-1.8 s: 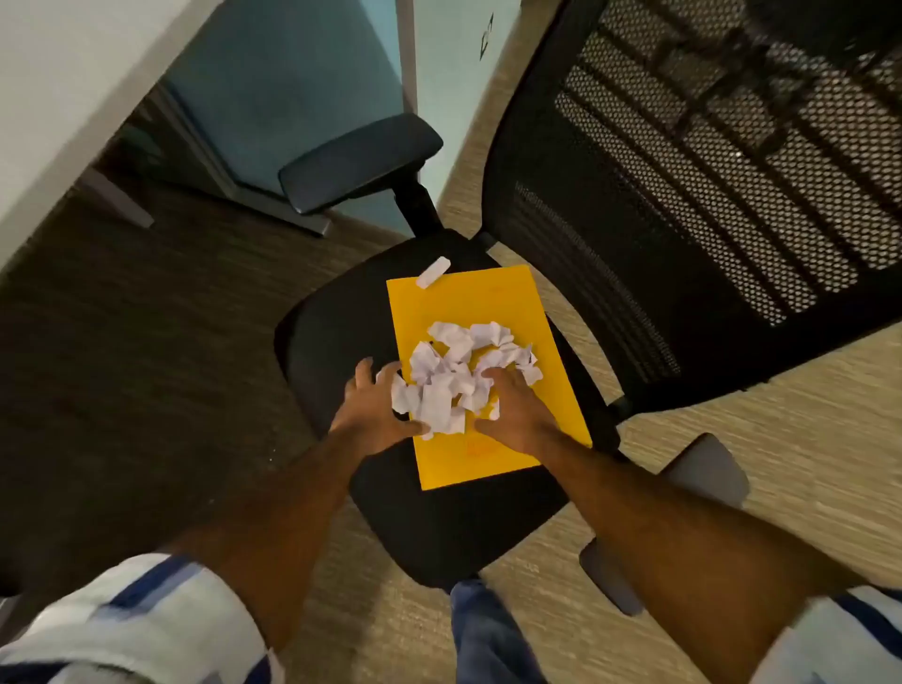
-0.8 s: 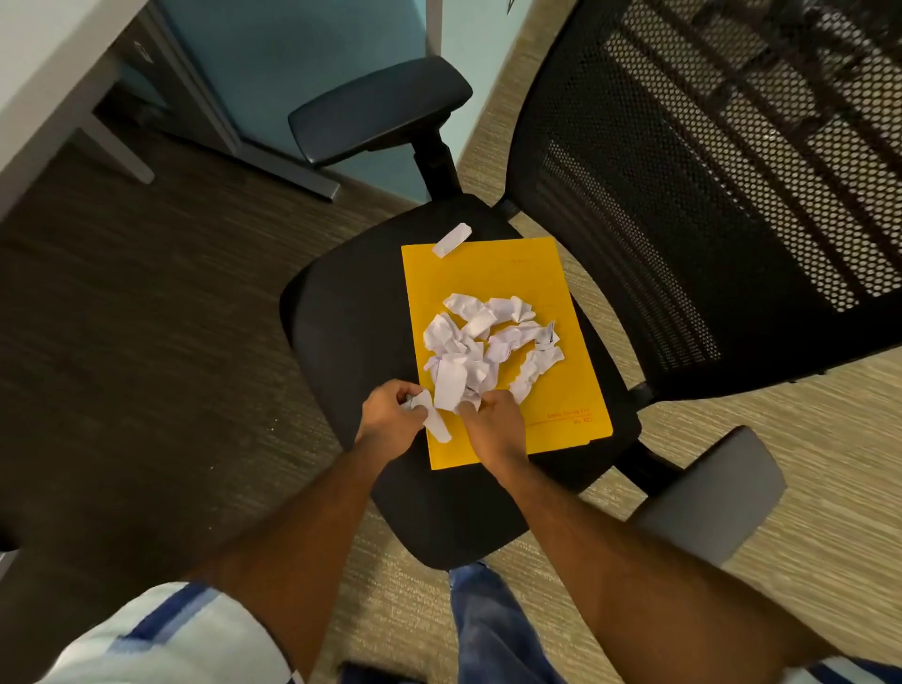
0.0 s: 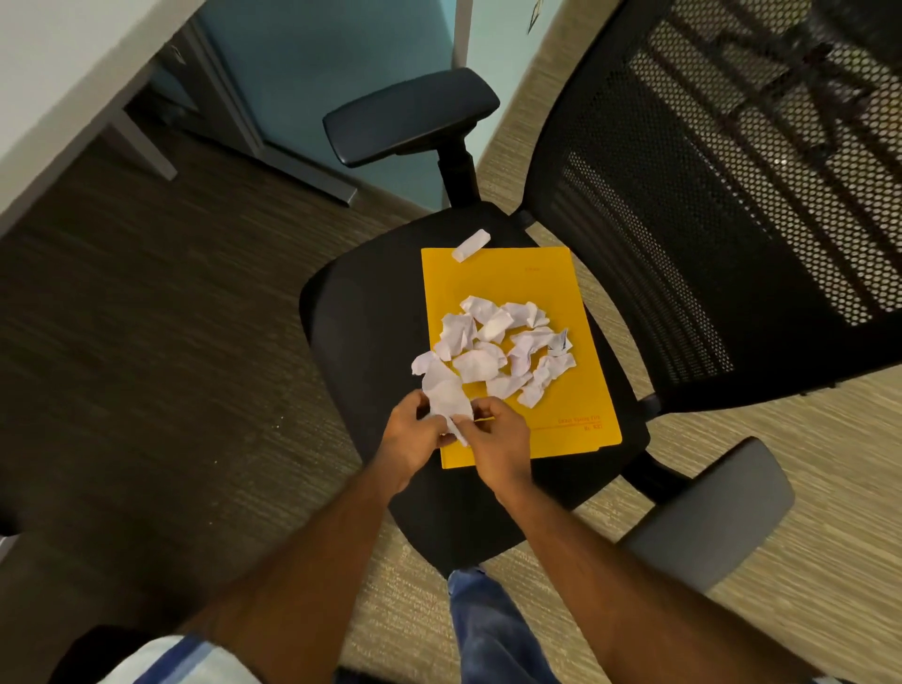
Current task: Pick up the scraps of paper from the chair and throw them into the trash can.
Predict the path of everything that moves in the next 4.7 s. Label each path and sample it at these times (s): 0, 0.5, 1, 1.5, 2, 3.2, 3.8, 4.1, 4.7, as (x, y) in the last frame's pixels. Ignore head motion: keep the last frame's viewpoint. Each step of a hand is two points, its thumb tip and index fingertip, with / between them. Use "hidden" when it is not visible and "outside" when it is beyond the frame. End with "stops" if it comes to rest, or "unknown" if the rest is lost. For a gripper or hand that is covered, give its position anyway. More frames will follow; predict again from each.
bunch of white paper scraps: (447, 396) (441, 403) (354, 424) (209, 555) (162, 683) outside stops
left hand: (448, 424)/(449, 399) (443, 385)/(463, 387) (308, 443)/(340, 430) (104, 648)/(142, 602) outside outside (215, 673)/(215, 668) (263, 588)/(262, 580) (430, 437)/(403, 400)
right hand: (454, 415)/(461, 414) (451, 422)/(452, 418) (343, 460)/(332, 456) (114, 638)/(126, 638) outside outside (282, 617)/(277, 617) (315, 558)/(312, 554) (481, 411)/(491, 378)

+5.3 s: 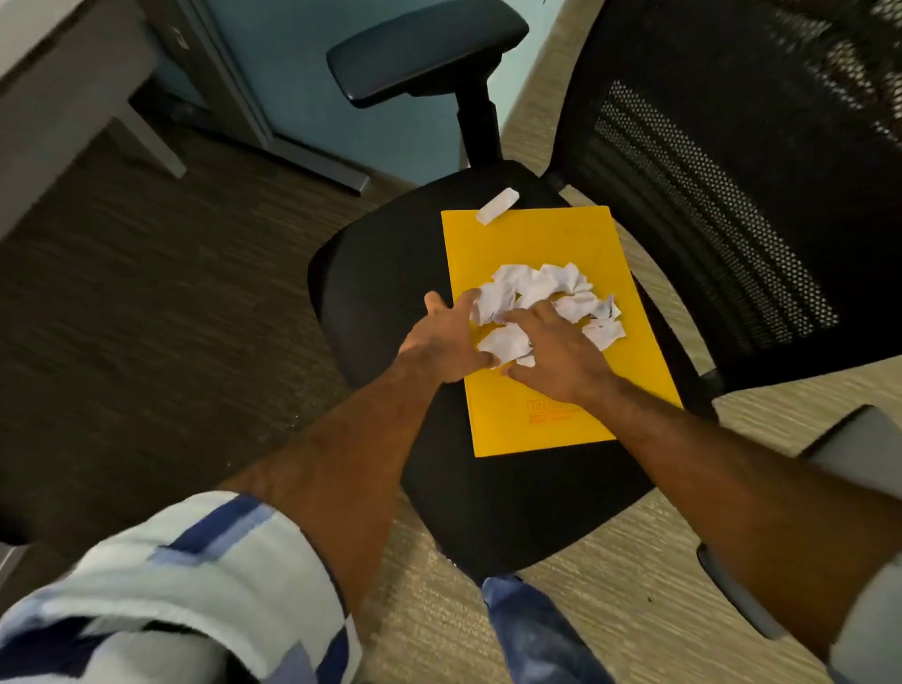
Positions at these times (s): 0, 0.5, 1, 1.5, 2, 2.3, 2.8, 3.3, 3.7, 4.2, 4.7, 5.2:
crumpled white paper scraps: (506, 343) (491, 345) (470, 364) (475, 353) (429, 378) (300, 454) (112, 660) outside outside outside hidden hidden
small twisted white paper scrap: (452, 337) (452, 337) (452, 337) (417, 282) (371, 362) (247, 473) outside outside outside outside hidden hidden
left hand: (496, 361)/(473, 289) (485, 347)/(473, 335) (446, 363)/(458, 351) (419, 303)/(392, 280) (369, 362)/(373, 356) (261, 477)/(274, 471) outside outside outside outside outside (226, 590)/(221, 565)
right hand: (504, 372)/(504, 315) (488, 358)/(484, 336) (465, 373)/(462, 359) (463, 363)/(464, 349) (419, 388)/(418, 375) (291, 464)/(287, 450) (98, 677)/(100, 652) outside outside outside (205, 665)/(206, 642) (269, 562)/(259, 535)

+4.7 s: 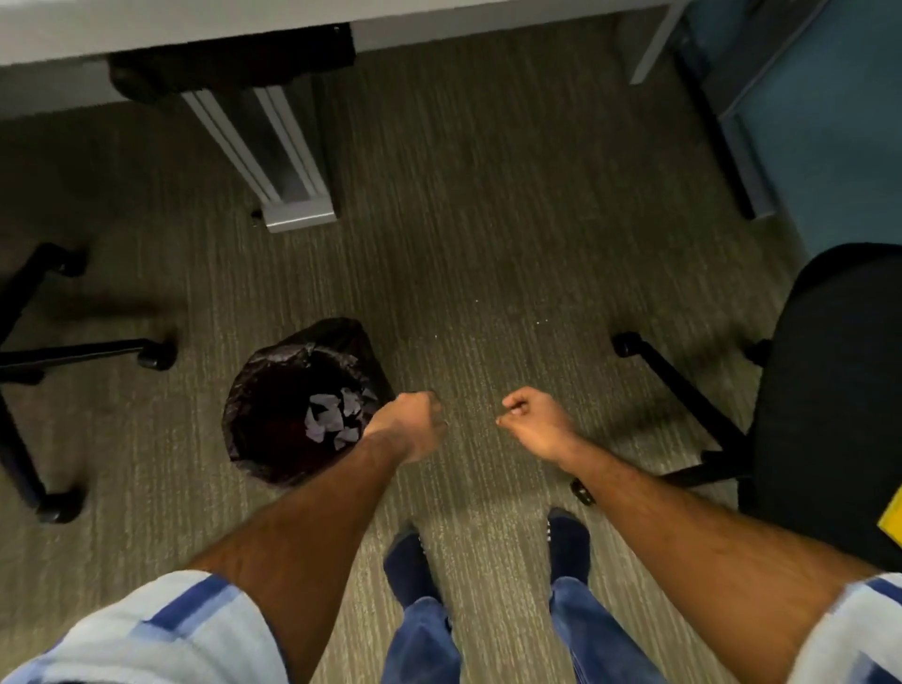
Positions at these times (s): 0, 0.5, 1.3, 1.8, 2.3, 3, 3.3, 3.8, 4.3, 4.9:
crumpled white paper scrap: outside outside outside outside outside outside (901, 352) (641, 341) (391, 390) (275, 421)
white paper strip: outside outside outside outside outside outside outside (669, 327) (425, 372) (306, 408)
left hand: (444, 423)/(436, 411) (584, 396)/(571, 375) outside outside outside outside outside (671, 345)/(655, 340) (402, 390)/(403, 384) (267, 426)/(262, 436)
right hand: (499, 420)/(500, 406) (648, 415)/(644, 389) outside outside outside outside outside (662, 337)/(665, 332) (416, 383)/(430, 376) (298, 427)/(328, 402)

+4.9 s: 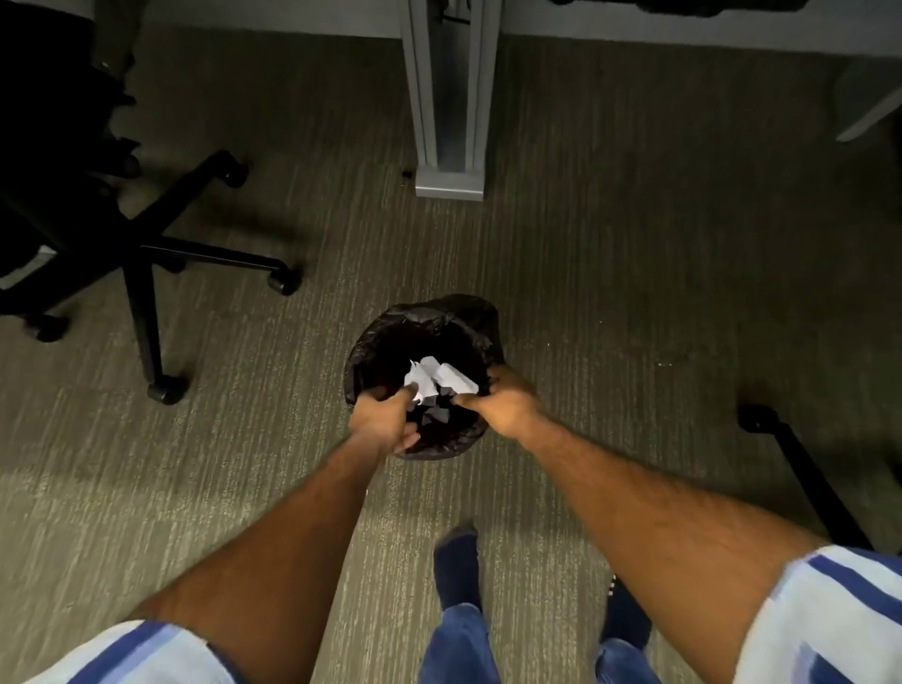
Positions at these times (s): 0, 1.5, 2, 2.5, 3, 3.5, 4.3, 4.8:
left hand: (415, 384)/(401, 391) outside outside outside outside outside outside outside
right hand: (446, 395)/(472, 379) outside outside outside outside outside outside outside

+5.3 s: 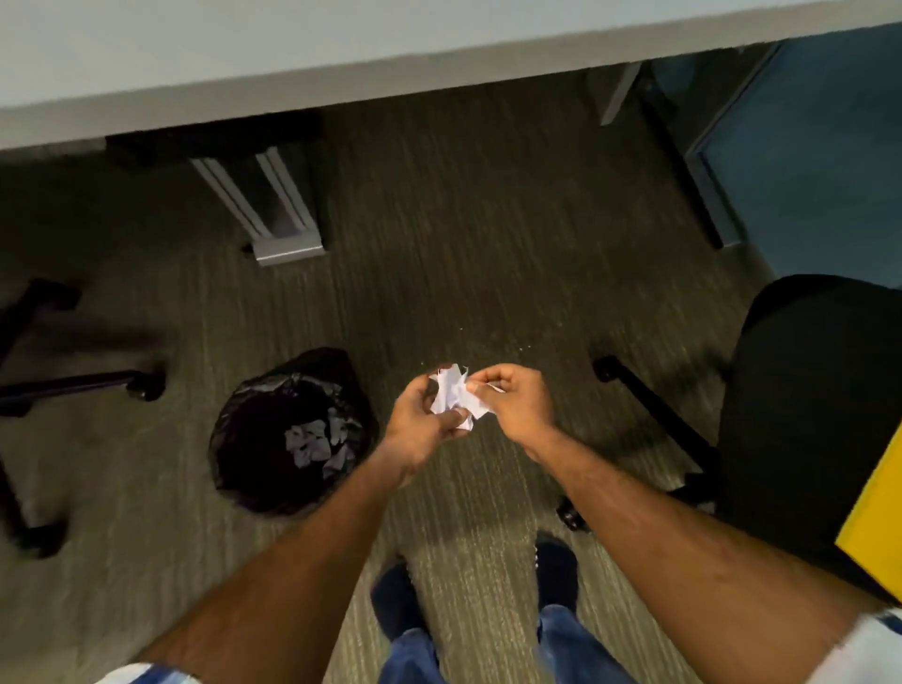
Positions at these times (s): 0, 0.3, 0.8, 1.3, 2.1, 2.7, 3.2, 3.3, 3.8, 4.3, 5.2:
bunch of white paper scraps: (458, 395) (351, 429) (281, 445) (317, 445) stops
left hand: (463, 416)/(455, 381) (342, 456)/(335, 431) (255, 459)/(240, 444) (276, 470)/(271, 452) (502, 423)/(494, 383) (723, 426)/(743, 382) outside outside outside outside outside
right hand: (473, 390)/(474, 385) (347, 419)/(347, 414) (275, 448)/(265, 434) (326, 441)/(332, 426) (567, 406)/(573, 402) (799, 430)/(801, 409) outside outside outside outside outside

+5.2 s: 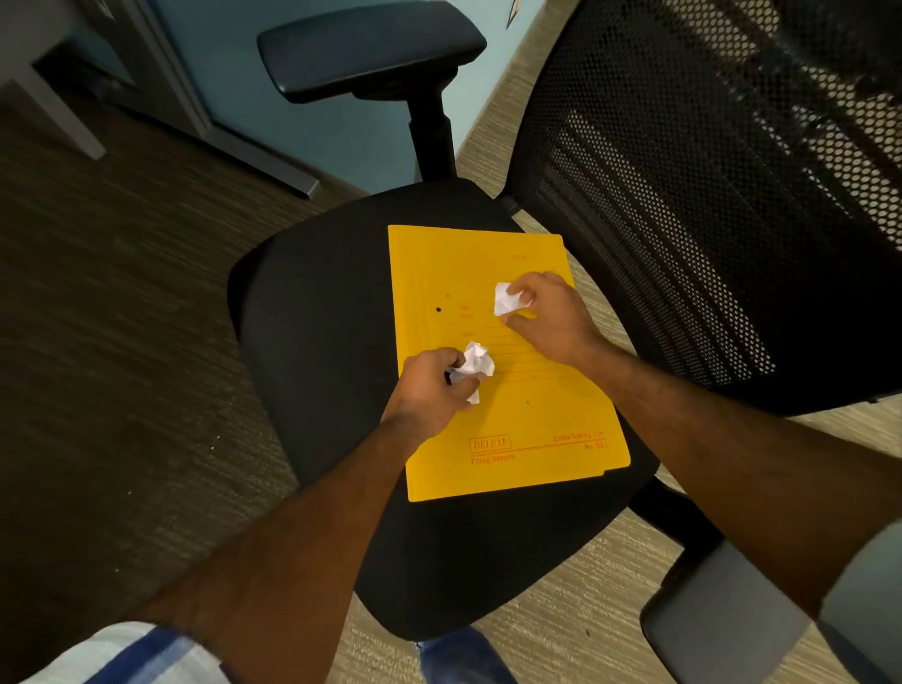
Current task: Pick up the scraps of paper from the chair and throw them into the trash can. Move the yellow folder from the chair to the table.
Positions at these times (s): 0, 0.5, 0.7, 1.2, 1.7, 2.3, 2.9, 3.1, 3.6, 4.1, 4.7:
small bunch of white paper scraps: (474, 367) (450, 367) (424, 371) (279, 438) (72, 638) outside outside outside outside hidden hidden
flat white paper scrap: (510, 298) (486, 317) (442, 359) (257, 434) outside outside outside hidden hidden hidden hidden
left hand: (480, 374)/(472, 373) (454, 378)/(444, 377) (423, 386)/(416, 386) (245, 478)/(241, 471) outside outside outside outside outside (168, 575)/(161, 536) (415, 432)/(396, 404)
right hand: (503, 319)/(510, 297) (478, 321)/(484, 330) (431, 335)/(426, 347) (221, 440)/(223, 437) outside outside outside outside outside (208, 539)/(211, 507) (411, 397)/(404, 352)

